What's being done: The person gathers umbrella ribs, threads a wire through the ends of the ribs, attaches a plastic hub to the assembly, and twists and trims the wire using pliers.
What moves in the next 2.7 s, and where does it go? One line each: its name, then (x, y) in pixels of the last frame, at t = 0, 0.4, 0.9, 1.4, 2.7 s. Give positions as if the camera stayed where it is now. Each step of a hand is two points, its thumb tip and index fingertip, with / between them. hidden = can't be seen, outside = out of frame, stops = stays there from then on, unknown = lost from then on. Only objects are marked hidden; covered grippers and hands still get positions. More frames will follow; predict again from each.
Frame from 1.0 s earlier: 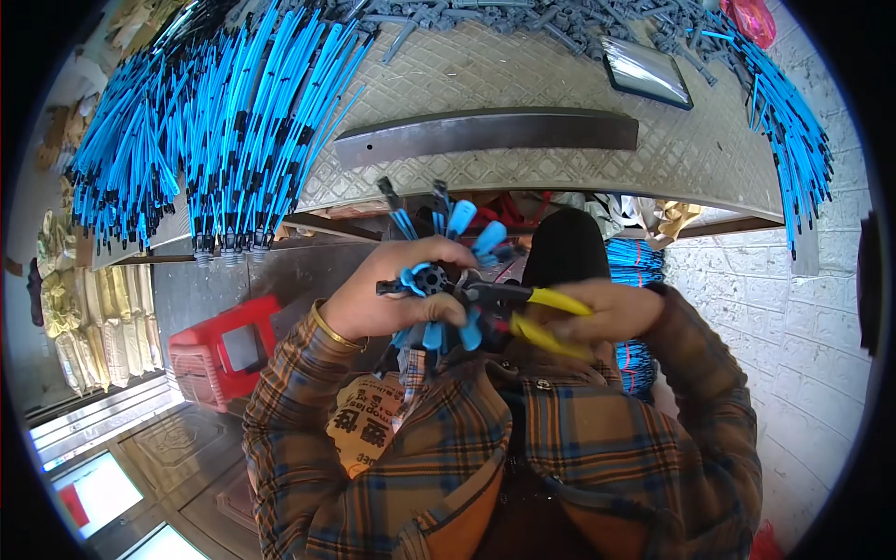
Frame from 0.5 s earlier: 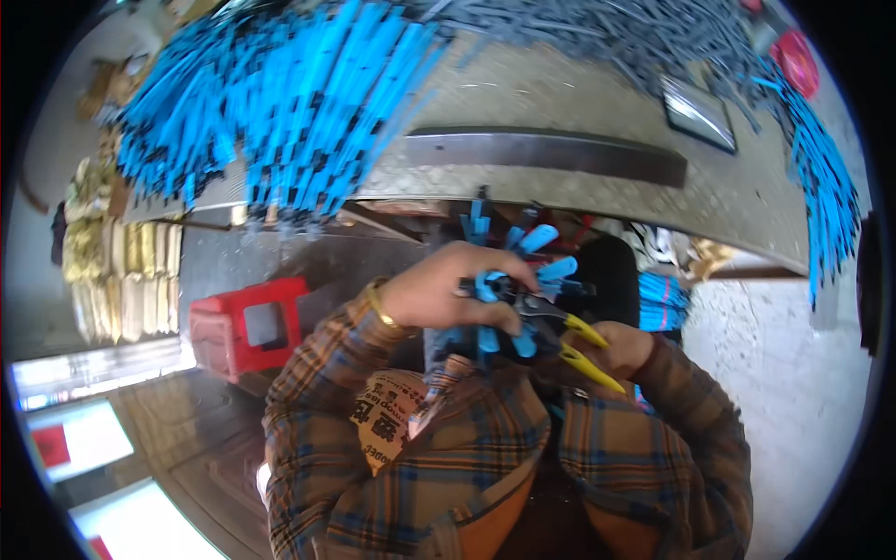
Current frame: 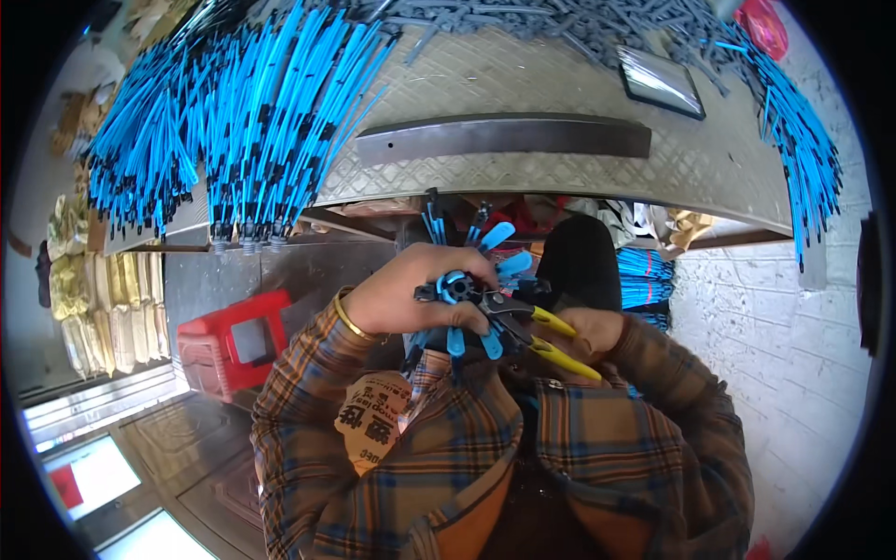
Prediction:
blue umbrella rib bundle with black hub: (459, 287) (464, 285) (461, 293) (459, 301) (482, 279)
yellow-handled pliers: (529, 328) (531, 323) (537, 317) (519, 333) (549, 294)
right hand: (561, 357)/(522, 327) (557, 344)/(537, 347) (580, 331)/(561, 342) (557, 353)/(539, 371) (580, 329)/(585, 304)

